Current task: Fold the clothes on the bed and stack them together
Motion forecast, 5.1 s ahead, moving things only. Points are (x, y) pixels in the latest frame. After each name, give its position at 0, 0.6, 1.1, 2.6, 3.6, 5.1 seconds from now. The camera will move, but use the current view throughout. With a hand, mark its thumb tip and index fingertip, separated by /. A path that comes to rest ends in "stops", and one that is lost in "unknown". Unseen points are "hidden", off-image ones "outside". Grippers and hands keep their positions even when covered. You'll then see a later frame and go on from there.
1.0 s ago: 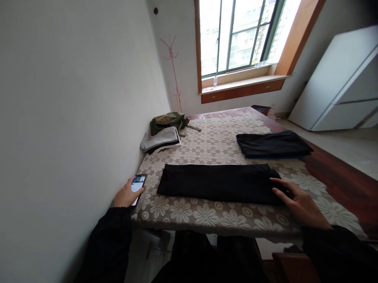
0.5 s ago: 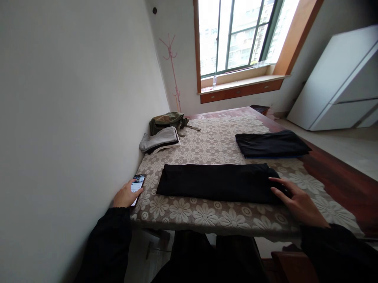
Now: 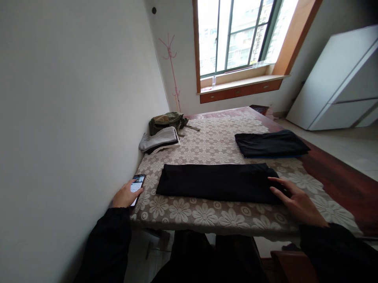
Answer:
black sleeveless shirt with red logo: (216, 182) (216, 182) (216, 182) (216, 182) (211, 176) (208, 165)
left hand: (140, 188)/(135, 181) (140, 188)/(136, 181) (140, 188)/(134, 180) (159, 182)/(158, 179) (171, 167)/(169, 158) (160, 157)/(160, 157)
right hand: (272, 188)/(269, 180) (271, 188)/(269, 180) (272, 188)/(269, 180) (272, 186)/(271, 176) (261, 170)/(255, 164) (268, 154)/(266, 154)

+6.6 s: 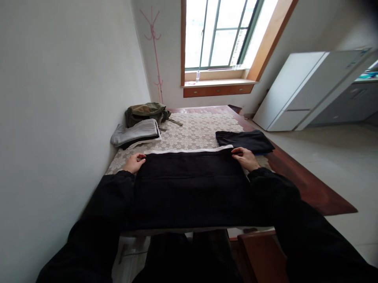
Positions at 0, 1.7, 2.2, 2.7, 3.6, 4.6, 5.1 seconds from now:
black sleeveless shirt with red logo: (190, 189) hidden hidden (194, 230) (194, 230) (192, 198) (191, 198)

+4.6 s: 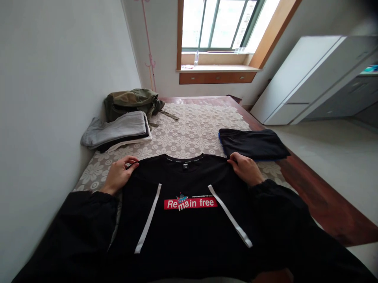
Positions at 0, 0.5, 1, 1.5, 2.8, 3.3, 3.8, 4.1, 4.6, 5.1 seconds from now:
black sleeveless shirt with red logo: (189, 219) (187, 218) (189, 220) (189, 220) (179, 222) (181, 223) stops
left hand: (139, 164)/(138, 162) (131, 170)/(128, 169) (127, 177)/(126, 176) (130, 175)/(130, 176) (119, 176)/(134, 172) (125, 170)/(133, 172) (133, 168)/(133, 170) (133, 171)/(133, 172) (133, 170)/(133, 167) (108, 260)/(114, 254)
right hand: (229, 160)/(230, 162) (236, 164)/(235, 163) (235, 168)/(235, 168) (233, 172)/(235, 172) (156, 200)/(151, 194) (158, 195)/(159, 199) (160, 197)/(162, 201) (161, 196)/(163, 200) (161, 198)/(155, 194) (162, 197)/(155, 195)

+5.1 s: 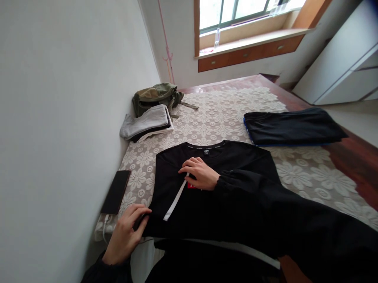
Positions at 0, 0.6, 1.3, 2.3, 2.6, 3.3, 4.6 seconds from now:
left hand: (147, 218)/(151, 215) (140, 218)/(145, 214) (139, 218)/(147, 217) (154, 201)/(149, 207) (152, 197)/(150, 190) (173, 181)/(174, 166) (257, 161)/(267, 158)
right hand: (186, 178)/(179, 176) (184, 180)/(178, 177) (185, 180)/(178, 177) (184, 180)/(178, 177) (185, 180)/(177, 176) (185, 180)/(178, 176) (241, 186)/(247, 189)

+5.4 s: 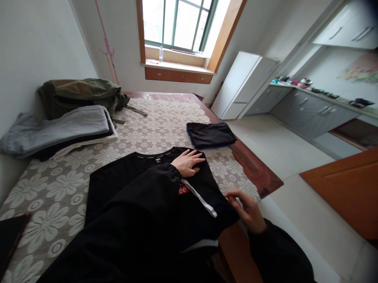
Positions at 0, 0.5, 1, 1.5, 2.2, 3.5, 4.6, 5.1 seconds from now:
left hand: (198, 170)/(205, 161) (199, 172)/(205, 160) (199, 171)/(204, 158) (200, 172)/(205, 158) (206, 170)/(205, 158) (226, 238)/(220, 228) (210, 186)/(216, 181) (208, 164)/(211, 158)
right hand: (228, 198)/(223, 198) (221, 213)/(214, 207) (231, 209)/(225, 207) (237, 205)/(231, 202) (238, 206)/(233, 208) (226, 205)/(220, 203) (224, 209)/(215, 203) (223, 211)/(214, 204)

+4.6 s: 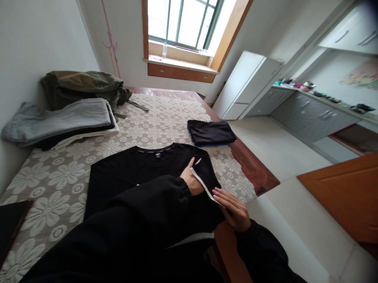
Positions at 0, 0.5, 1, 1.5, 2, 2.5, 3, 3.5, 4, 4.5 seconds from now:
left hand: (208, 182)/(215, 177) (208, 161)/(210, 155) (200, 164)/(206, 155) (204, 167)/(209, 159) (199, 167)/(207, 154) (197, 163)/(200, 153) (196, 165)/(199, 161) (195, 167)/(196, 161) (193, 171)/(196, 161) (199, 182)/(198, 175)
right hand: (221, 205)/(213, 198) (220, 206)/(211, 199) (218, 209)/(212, 200) (220, 193)/(211, 179) (211, 199)/(206, 178) (199, 166)/(196, 151) (218, 158)/(211, 149) (209, 168)/(203, 155) (206, 170)/(201, 155) (198, 170)/(197, 155)

